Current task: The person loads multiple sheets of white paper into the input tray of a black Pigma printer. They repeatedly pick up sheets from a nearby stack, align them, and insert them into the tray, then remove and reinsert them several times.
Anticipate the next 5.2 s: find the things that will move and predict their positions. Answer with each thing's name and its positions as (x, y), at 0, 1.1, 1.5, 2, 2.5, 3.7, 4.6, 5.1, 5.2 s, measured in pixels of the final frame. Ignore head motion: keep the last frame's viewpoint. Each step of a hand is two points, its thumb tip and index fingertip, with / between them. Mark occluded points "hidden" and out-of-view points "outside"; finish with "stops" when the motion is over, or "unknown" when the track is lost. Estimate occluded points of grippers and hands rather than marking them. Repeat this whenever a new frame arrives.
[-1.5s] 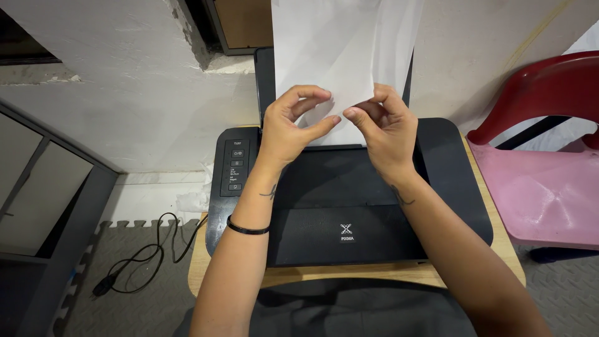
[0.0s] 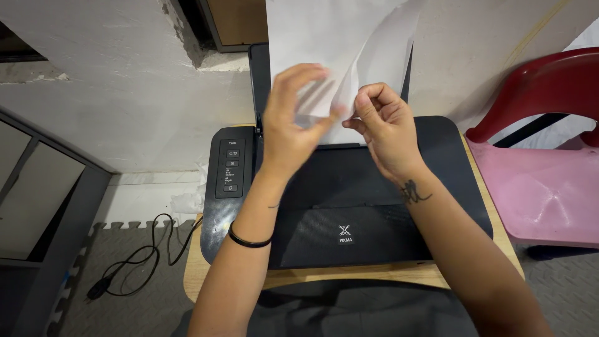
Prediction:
white paper sheet: (374, 61) outside (557, 207) (587, 241) (587, 241) (587, 241) hidden hidden hidden
white paper sheet: hidden (327, 68) (327, 68) (327, 68) (328, 70) (549, 200) (527, 213) stops
left hand: (333, 112)/(315, 77) (296, 114)/(264, 82) (298, 127)/(263, 83) (279, 102)/(273, 94) (294, 100)/(288, 92) (287, 110)/(263, 81) (279, 108)/(261, 82) (295, 103)/(290, 95) (297, 107)/(291, 95)
right hand: (360, 96)/(358, 98) outside outside outside (379, 58)/outside outside (298, 104)/(303, 79) (298, 98)/(308, 87) (304, 91)/(313, 83)

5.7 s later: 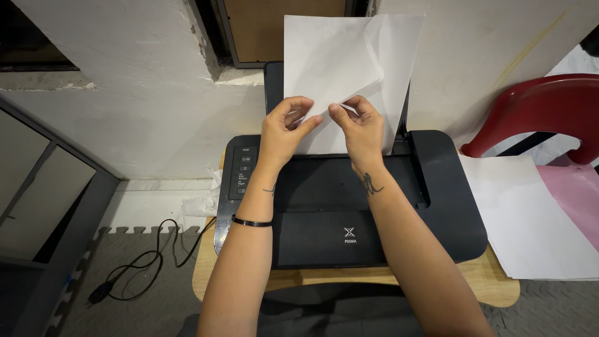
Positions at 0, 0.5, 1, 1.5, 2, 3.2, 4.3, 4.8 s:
white paper sheet: (356, 80) (356, 80) (359, 80) (438, 110) outside (549, 228) stops
stack of white paper: (335, 77) (335, 77) (335, 77) (335, 77) (335, 77) (335, 77) (335, 77) (340, 93)
left hand: (320, 119)/(310, 104) (320, 118)/(311, 103) (317, 113)/(302, 92) (304, 111)/(304, 95) (434, 162)/(443, 147) (327, 121)/(314, 94) (371, 133)/(371, 117) (414, 113)/(392, 99)
right hand: (332, 107)/(337, 103) (333, 109)/(339, 102) (342, 101)/(343, 103) (529, 43)/(541, 32) outside (447, 108)/(459, 96) (397, 110)/(419, 90) (421, 101)/(396, 103)

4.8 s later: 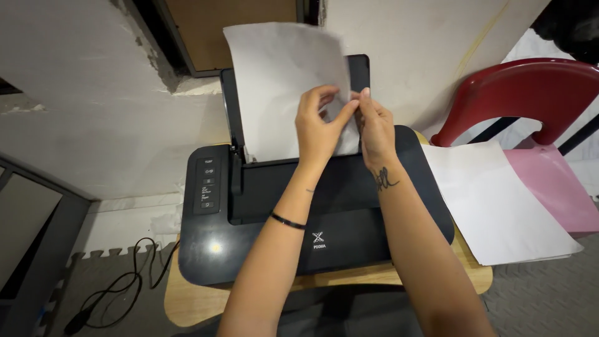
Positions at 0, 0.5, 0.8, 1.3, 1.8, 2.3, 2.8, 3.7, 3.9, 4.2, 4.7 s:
white paper sheet: (285, 89) (272, 88) (271, 89) (276, 86) (323, 65) (530, 120) (500, 203) (507, 207) stops
white paper sheet: hidden hidden hidden hidden hidden (295, 76) (295, 76) (284, 85) stops
stack of white paper: (292, 89) (285, 86) (284, 87) (261, 80) (261, 80) (261, 80) (261, 80) (288, 87) (286, 88) (285, 87) (301, 82)
left hand: (356, 102)/(335, 90) (336, 96)/(323, 87) (343, 101)/(326, 93) (331, 94)/(325, 90) (370, 116)/(351, 94) (407, 149)/(402, 129) (393, 138)/(387, 126) (349, 107)/(334, 91) (349, 102)/(325, 83) (343, 97)/(323, 82) (328, 92)/(322, 87)
right hand: (367, 89)/(345, 94) (337, 117)/(334, 91) (338, 111)/(333, 92) (350, 101)/(357, 80) (371, 98)/(375, 87) (580, 128)/(580, 130) (539, 194)/(554, 195) (352, 95)/(345, 102) (349, 99)/(342, 98) (347, 101)/(340, 99) (353, 95)/(344, 94)

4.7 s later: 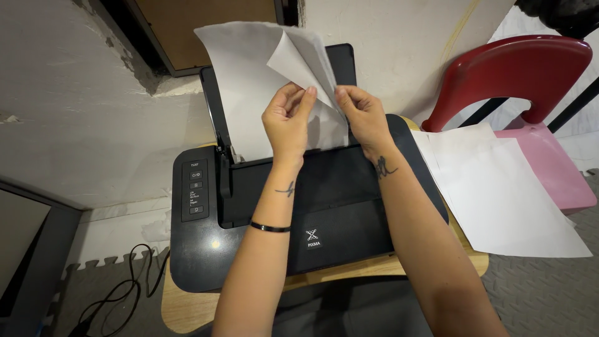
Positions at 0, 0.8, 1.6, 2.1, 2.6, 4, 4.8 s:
white paper sheet: (262, 86) (260, 86) (252, 84) (247, 92) (245, 92) (514, 146) (521, 213)
left hand: (313, 89)/(306, 83) (319, 95)/(305, 81) (287, 80)/(288, 82) (289, 80)/(295, 86) (301, 89)/(299, 85) (395, 153)/(396, 136) (332, 114)/(332, 110)
right hand: (339, 90)/(330, 89) (326, 98)/(322, 88) (312, 109)/(313, 90) (325, 100)/(319, 82) (329, 99)/(325, 81) (554, 123)/(563, 125) (398, 78)/(393, 80)

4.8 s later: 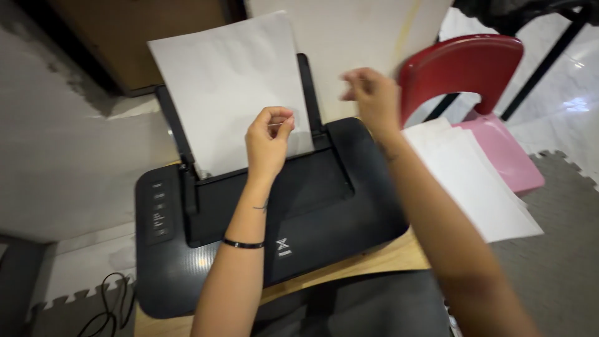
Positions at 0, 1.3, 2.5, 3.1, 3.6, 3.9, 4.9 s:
white paper sheet: (234, 89) (193, 105) (421, 99) (443, 175) (399, 191) stops
white paper sheet: hidden hidden (227, 94) (227, 94) (227, 94) (220, 99) (202, 100)
stack of white paper: (234, 89) (219, 97) (227, 94) (227, 94) (227, 94) (223, 98) (212, 98)
left hand: (291, 119)/(290, 114) (263, 103)/(250, 98) (340, 150)/(332, 127) (322, 150)/(321, 122) (287, 122)/(280, 105) (282, 110)/(269, 97) (274, 102)/(263, 98)
right hand: (351, 79)/(347, 80) (286, 93)/(274, 95) (482, 74)/(479, 80) (475, 149)/(495, 135) (306, 87)/(310, 74) (291, 92)/(287, 93) (280, 98)/(267, 94)

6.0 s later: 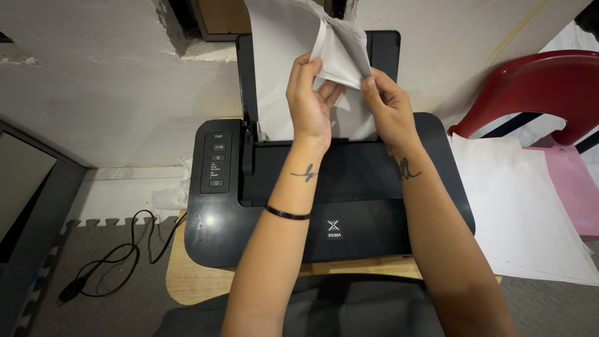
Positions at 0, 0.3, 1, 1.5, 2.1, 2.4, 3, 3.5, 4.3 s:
white paper sheet: (290, 58) (290, 58) (288, 58) (294, 53) (480, 79) (529, 168) (528, 211) stops
stack of white paper: (314, 58) (309, 56) (312, 56) (330, 62) (330, 62) (330, 62) (330, 62) (316, 60) (316, 61)
left hand: (312, 64)/(321, 54) (310, 59)/(322, 55) (315, 55)/(318, 59) (314, 54)/(318, 53) (377, 88)/(381, 82) (384, 96)/(384, 94) (340, 79)/(340, 76) (352, 82)/(346, 76) (363, 87)/(351, 77)
right hand: (366, 79)/(356, 69) (366, 80)/(356, 69) (359, 84)/(352, 71) (387, 69)/(409, 42) (542, 53)/(536, 63) (558, 170)/(560, 175) (496, 138)/(507, 132) (385, 70)/(365, 66) (366, 83)/(357, 74)

